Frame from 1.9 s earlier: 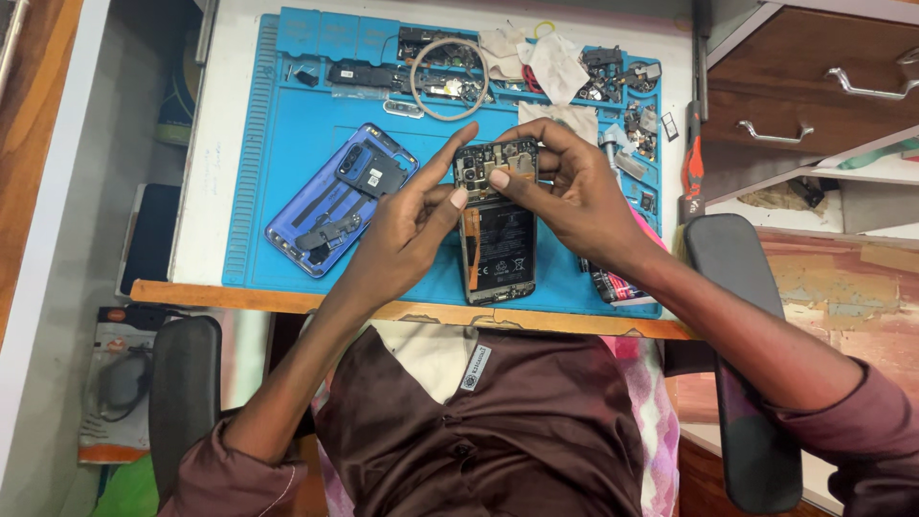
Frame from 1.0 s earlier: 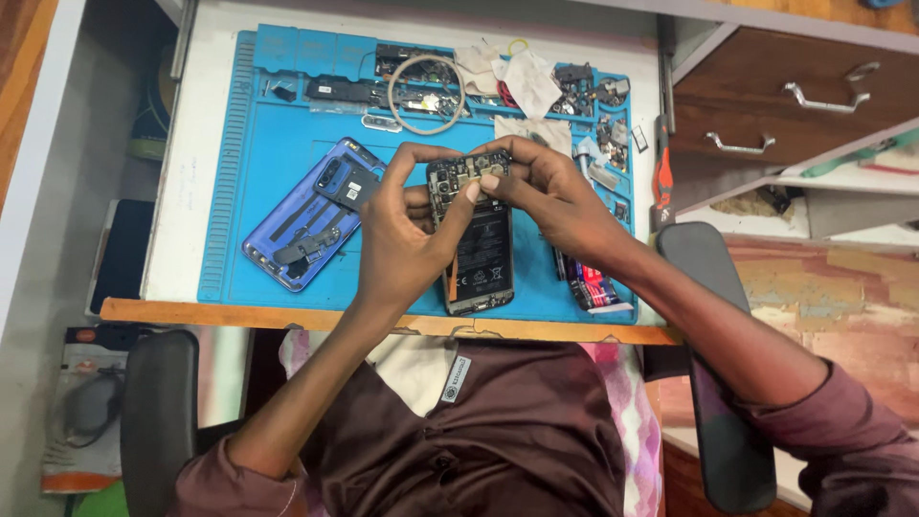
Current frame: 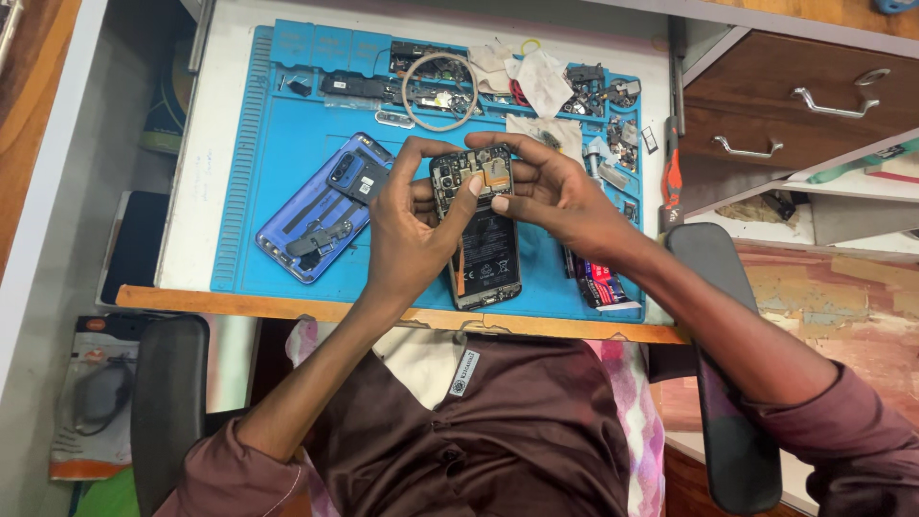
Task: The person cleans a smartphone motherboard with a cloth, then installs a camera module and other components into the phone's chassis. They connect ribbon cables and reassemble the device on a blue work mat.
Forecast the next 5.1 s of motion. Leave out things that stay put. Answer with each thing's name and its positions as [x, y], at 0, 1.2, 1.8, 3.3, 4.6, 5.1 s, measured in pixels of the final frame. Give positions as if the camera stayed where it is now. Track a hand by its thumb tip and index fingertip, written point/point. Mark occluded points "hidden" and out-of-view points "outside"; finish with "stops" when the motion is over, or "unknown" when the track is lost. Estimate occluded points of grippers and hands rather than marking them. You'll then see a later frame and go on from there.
black smartphone with exposed internals: [477, 227] [475, 225] [474, 226] [472, 224] [482, 253] [468, 236]
left hand: [477, 183]/[454, 157] [478, 179]/[454, 155] [471, 178]/[451, 156] [464, 179]/[441, 154] [448, 225]/[455, 196] [458, 237]/[442, 205]
right hand: [497, 206]/[474, 140] [481, 197]/[468, 159] [494, 198]/[475, 159] [481, 184]/[465, 159] [477, 221]/[461, 201] [488, 259]/[471, 229]

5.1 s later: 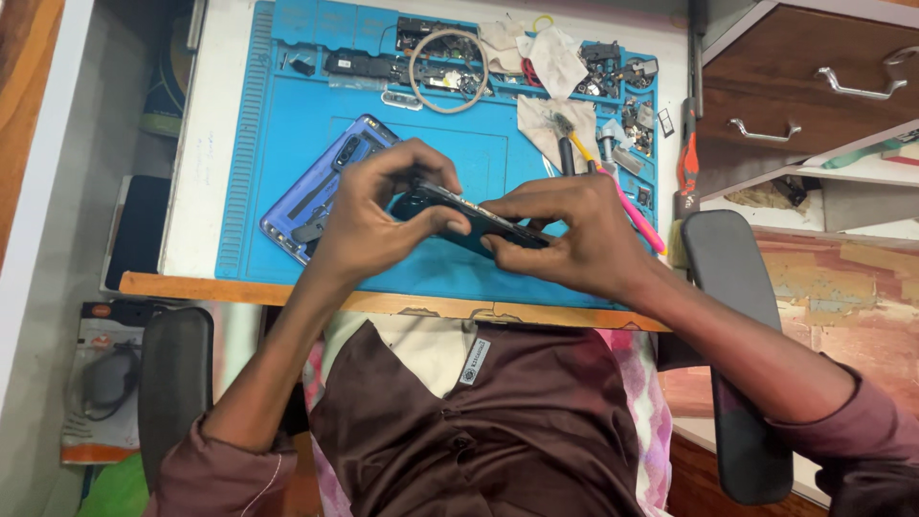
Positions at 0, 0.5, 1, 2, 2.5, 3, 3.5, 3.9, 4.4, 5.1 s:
black smartphone with exposed internals: [477, 223] [438, 256] [437, 258] [438, 229] [443, 234] [443, 233] [442, 227] [443, 215] stops
left hand: [466, 223]/[450, 190] [458, 314]/[456, 256] [453, 313]/[440, 262] [434, 191]/[431, 183] [446, 205]/[443, 197] [449, 204]/[442, 195] [455, 199]/[447, 189] [455, 172]/[449, 169] [461, 158]/[456, 158] [458, 165]/[452, 165]
right hand: [497, 246]/[480, 215] [487, 269]/[477, 243] [475, 284]/[468, 248] [478, 229]/[465, 221] [492, 237]/[478, 230] [485, 233]/[478, 230] [487, 227]/[480, 225] [486, 204]/[475, 206] [491, 197]/[482, 197] [494, 204]/[485, 204]

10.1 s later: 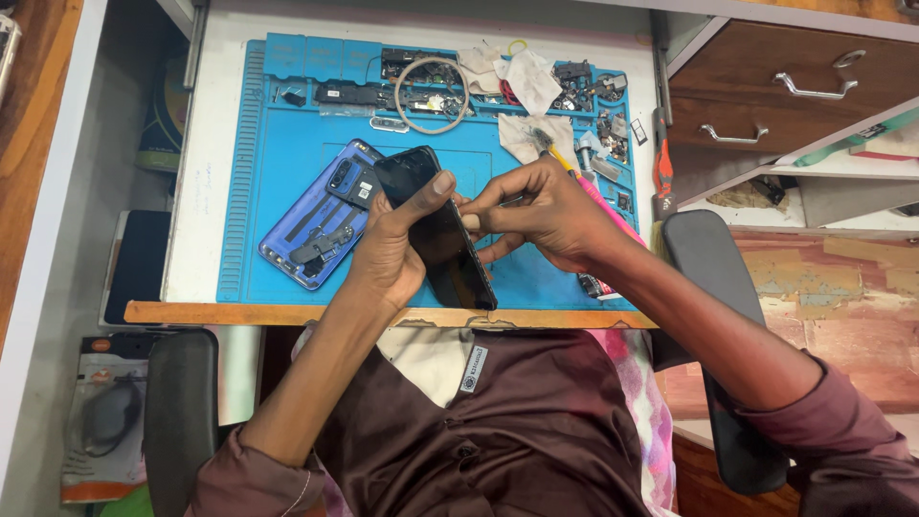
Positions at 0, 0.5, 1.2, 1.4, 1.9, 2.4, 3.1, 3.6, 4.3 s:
black smartphone with exposed internals: [435, 228] [435, 228] [419, 240] [400, 256] [410, 258] [430, 266] [427, 259] [438, 263] [439, 266]
left hand: [443, 184]/[436, 182] [443, 184]/[436, 179] [338, 196]/[389, 212] [311, 191]/[391, 198] [333, 172]/[444, 176] [367, 177]/[446, 187] [348, 175]/[443, 149] [377, 184]/[445, 150] [360, 188]/[442, 153]
right hand: [475, 220]/[468, 222] [474, 219]/[468, 221] [464, 255]/[444, 220] [442, 278]/[449, 225] [444, 221]/[473, 164] [460, 218]/[445, 129] [448, 216]/[438, 203] [454, 213]/[438, 202] [460, 216]/[436, 203]

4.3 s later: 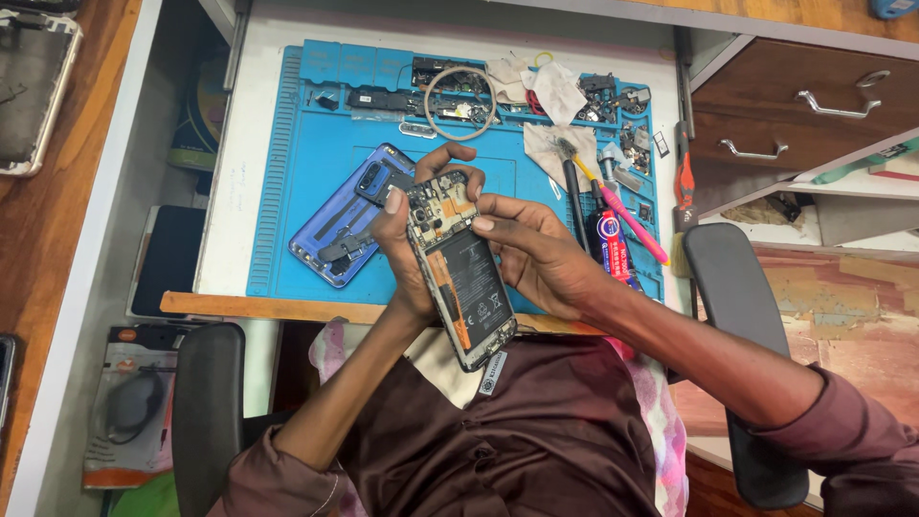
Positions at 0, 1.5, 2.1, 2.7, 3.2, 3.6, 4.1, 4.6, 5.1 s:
black smartphone with exposed internals: [459, 270] [495, 326] [456, 231] [454, 241] stops
left hand: [388, 191]/[466, 159] [443, 370]/[465, 322] [420, 198]/[441, 202] [443, 195]/[437, 200] [461, 206]/[450, 203] stops
right hand: [481, 221]/[458, 208] [488, 291]/[460, 284] [485, 225]/[466, 248] [494, 236]/[487, 234] [499, 244]/[496, 240] stops

